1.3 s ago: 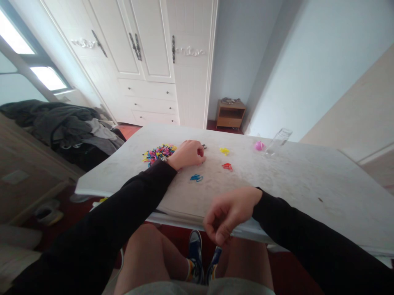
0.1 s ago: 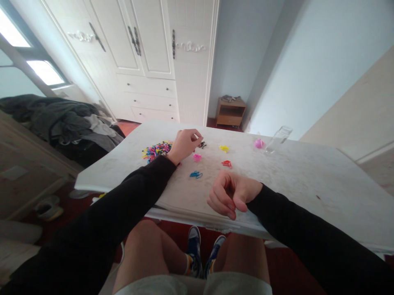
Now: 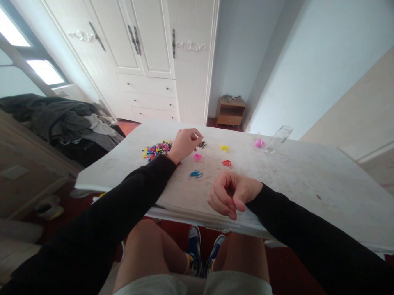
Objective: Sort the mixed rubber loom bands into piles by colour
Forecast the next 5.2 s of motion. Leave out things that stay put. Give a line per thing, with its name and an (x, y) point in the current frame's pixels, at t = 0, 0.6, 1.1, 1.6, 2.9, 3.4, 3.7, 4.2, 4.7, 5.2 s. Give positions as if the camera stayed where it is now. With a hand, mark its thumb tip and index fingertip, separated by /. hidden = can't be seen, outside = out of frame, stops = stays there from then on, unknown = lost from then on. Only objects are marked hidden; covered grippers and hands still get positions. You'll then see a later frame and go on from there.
black loom band: hidden hidden hidden hidden hidden (190, 145) (195, 144) (217, 137) (221, 143) (208, 137)
red loom band: hidden hidden hidden hidden hidden hidden hidden (218, 136) (222, 144) (225, 144)
left hand: (202, 138)/(201, 142) (200, 139)/(200, 143) (181, 123)/(182, 129) (178, 149)/(179, 151) (183, 154)/(186, 155) (185, 148)/(189, 147) (192, 144)/(192, 145) (216, 140)/(215, 137) (221, 146)/(220, 143) (205, 138)/(208, 135)
right hand: (243, 213)/(238, 209) (219, 209)/(231, 216) (222, 197)/(225, 199) (228, 169)/(225, 180) (230, 147)/(231, 159) (226, 149)/(229, 158) (222, 145)/(222, 148) (222, 145)/(225, 143) (220, 145)/(224, 144) (222, 144)/(227, 142)

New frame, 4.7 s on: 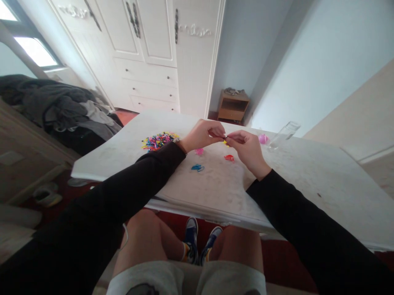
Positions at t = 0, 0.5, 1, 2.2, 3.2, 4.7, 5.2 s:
black loom band: (224, 137) (211, 130) (206, 136) (205, 135) hidden hidden hidden
red loom band: (226, 138) (229, 138) (230, 143) (230, 155) hidden hidden hidden
left hand: (224, 140)/(223, 136) (208, 131)/(210, 128) (201, 135)/(206, 133) (202, 132)/(206, 132) (205, 130)/(208, 130) (169, 124)/(168, 125) (173, 118)/(158, 114)
right hand: (224, 139)/(227, 138) (225, 138)/(231, 136) (228, 143)/(229, 143) (233, 154)/(232, 157) (224, 145)/(230, 150) (233, 141)/(234, 145) (237, 140)/(237, 141)

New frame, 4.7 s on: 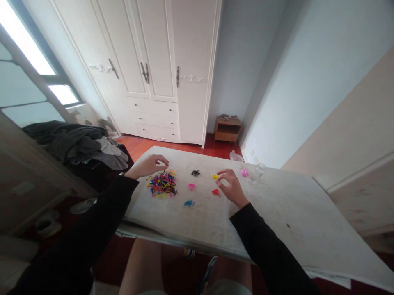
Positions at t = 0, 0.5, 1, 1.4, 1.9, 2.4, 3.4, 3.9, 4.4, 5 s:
pink loom band: hidden hidden hidden hidden hidden hidden (182, 172) (184, 172) (184, 175) (191, 183)
left hand: (168, 166)/(168, 166) (172, 158)/(160, 157) (172, 158)/(162, 158) (174, 159)/(162, 160) (174, 158)/(163, 160) (174, 158)/(163, 159) (182, 174)/(182, 173) stops
right hand: (217, 180)/(218, 184) (222, 178)/(221, 178) (217, 183)/(221, 181) (191, 187)/(196, 184) (174, 180)/(173, 179) (176, 179)/(172, 181) (184, 174)/(182, 174) (188, 172)/(186, 174) (185, 176)/(184, 175) (195, 184)/(191, 185)

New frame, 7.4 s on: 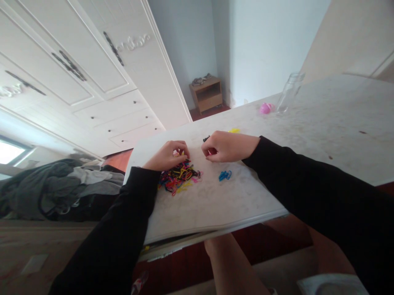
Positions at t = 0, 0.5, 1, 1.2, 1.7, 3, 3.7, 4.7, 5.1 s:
yellow loom band: hidden hidden (189, 157) (192, 156) (195, 156) (240, 133) hidden hidden hidden
black loom band: hidden hidden hidden (192, 155) (194, 157) (194, 149) (196, 151) (208, 137) (208, 135)
left hand: (187, 158)/(189, 161) (189, 162)/(188, 164) (191, 157)/(188, 158) (194, 158)/(189, 156) (197, 161)/(191, 154) (195, 153)/(193, 152) (199, 157)/(192, 148) (181, 144)/(183, 145) (184, 153)/(183, 154)
right hand: (210, 157)/(211, 161) (209, 159)/(210, 163) (208, 159)/(208, 163) (202, 158)/(202, 158) (198, 156)/(200, 160) (241, 136)/(241, 135) (199, 152)/(197, 155) (213, 136)/(208, 138) (213, 135)/(208, 136)

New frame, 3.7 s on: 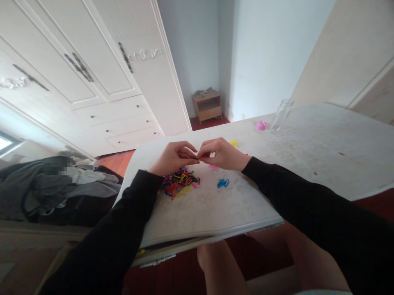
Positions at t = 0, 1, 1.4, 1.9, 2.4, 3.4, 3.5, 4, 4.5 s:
black loom band: (198, 158) (209, 146) (209, 145) (207, 150) hidden hidden hidden hidden hidden
yellow loom band: hidden (184, 160) (185, 158) (185, 149) (190, 154) (195, 153) (195, 155) (196, 159) (200, 156)
pink loom band: hidden hidden hidden hidden (189, 158) (196, 155) (196, 155) (196, 156) (210, 163)
left hand: (200, 164)/(195, 156) (183, 151)/(185, 152) (185, 159)/(184, 161) (186, 151)/(184, 152) (195, 156)/(189, 155) (196, 155)/(190, 153) (196, 155)/(189, 153) (199, 157)/(193, 156) (193, 149)/(189, 153)
right hand: (201, 159)/(198, 163) (213, 146)/(209, 147) (213, 145)/(209, 146) (211, 147)/(209, 149) (207, 153)/(205, 155) (198, 155)/(198, 155) (197, 156)/(198, 156) (197, 160)/(196, 160) (213, 161)/(211, 163)

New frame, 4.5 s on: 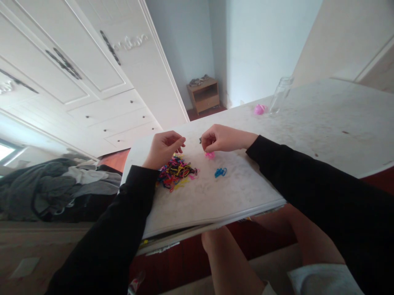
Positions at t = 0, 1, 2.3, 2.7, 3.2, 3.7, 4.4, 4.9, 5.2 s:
yellow loom band: (194, 146) (202, 141) hidden hidden hidden hidden hidden hidden hidden
left hand: (187, 140)/(183, 144) (187, 141)/(183, 146) (186, 142)/(183, 147) (183, 142)/(182, 147) (179, 159)/(183, 161) (179, 161)/(182, 162) (178, 158)/(179, 160) (180, 162)/(182, 163) (182, 163)/(183, 164)
right hand: (208, 150)/(207, 153) (203, 139)/(202, 140) (205, 157)/(200, 154) (208, 159)/(204, 161) (206, 154)/(203, 156) (206, 153)/(205, 157) stops

